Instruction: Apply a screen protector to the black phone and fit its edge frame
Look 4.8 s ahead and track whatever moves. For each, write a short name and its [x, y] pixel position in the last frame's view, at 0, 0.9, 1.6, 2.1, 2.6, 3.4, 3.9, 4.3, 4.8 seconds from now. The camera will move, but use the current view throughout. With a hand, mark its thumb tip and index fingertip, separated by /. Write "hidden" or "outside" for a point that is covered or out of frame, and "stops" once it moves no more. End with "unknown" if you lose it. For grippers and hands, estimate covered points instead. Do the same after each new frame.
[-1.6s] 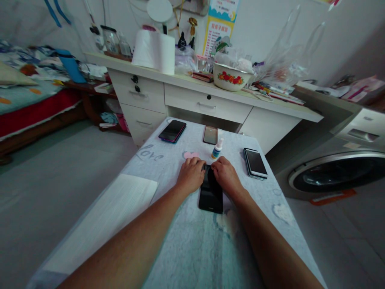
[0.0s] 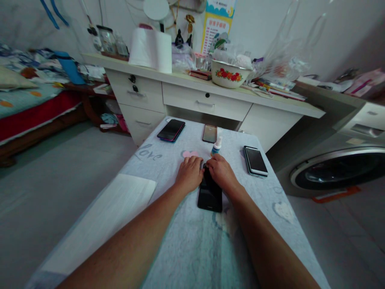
right hand: [209, 164]/[207, 168] [206, 166]/[203, 169] [206, 164]/[204, 167] [206, 164]/[203, 167] [207, 163]/[204, 165] [213, 167]/[211, 169] [216, 167]/[213, 170] stops

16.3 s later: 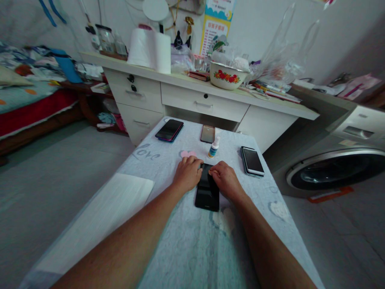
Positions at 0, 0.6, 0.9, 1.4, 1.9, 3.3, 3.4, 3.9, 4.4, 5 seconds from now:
small orange cleaning cloth: [210, 173] [206, 171] [204, 171] [214, 171] [213, 171] [217, 169] [217, 170] [217, 186] [217, 176] [217, 167]
right hand: [212, 172]/[209, 173] [208, 171]/[205, 173] [206, 171]/[204, 174] [216, 171]/[213, 173] [215, 170]/[212, 173] [219, 168]/[216, 170] [219, 170]/[216, 171] [221, 186]/[217, 189] [219, 175]/[217, 176] [219, 165]/[216, 167]

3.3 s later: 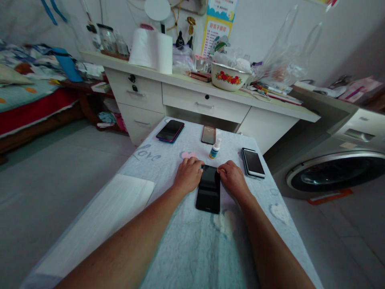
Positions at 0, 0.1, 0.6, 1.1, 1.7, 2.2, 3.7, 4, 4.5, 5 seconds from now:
small orange cleaning cloth: [218, 170] [218, 172] [218, 188] [218, 178] [218, 168] [208, 166] [210, 166] [203, 166] [203, 166] [203, 170]
right hand: [220, 170]/[217, 171] [220, 171]/[217, 173] [222, 188]/[219, 191] [220, 177]/[218, 178] [220, 167]/[218, 168] [210, 163]/[208, 166] [212, 164]/[210, 167] [205, 162]/[203, 166] [205, 166]/[202, 169] [205, 168]/[202, 171]

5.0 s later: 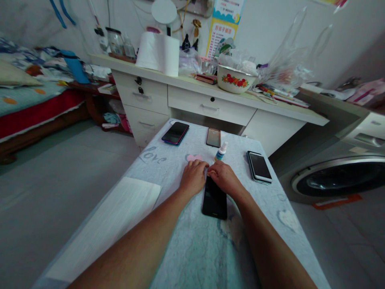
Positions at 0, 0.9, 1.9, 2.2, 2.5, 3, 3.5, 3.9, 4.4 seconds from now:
small orange cleaning cloth: [209, 173] [207, 181] [207, 189] [207, 191] [207, 187] [206, 202] [206, 200] [204, 211] [204, 212]
right hand: [211, 171]/[207, 175] [210, 179]/[206, 183] [209, 187]/[205, 192] [209, 189]/[205, 193] [209, 186]/[205, 190] [207, 201]/[204, 205] [207, 198]/[204, 202] [206, 208]/[204, 214] [206, 213]/[205, 218]

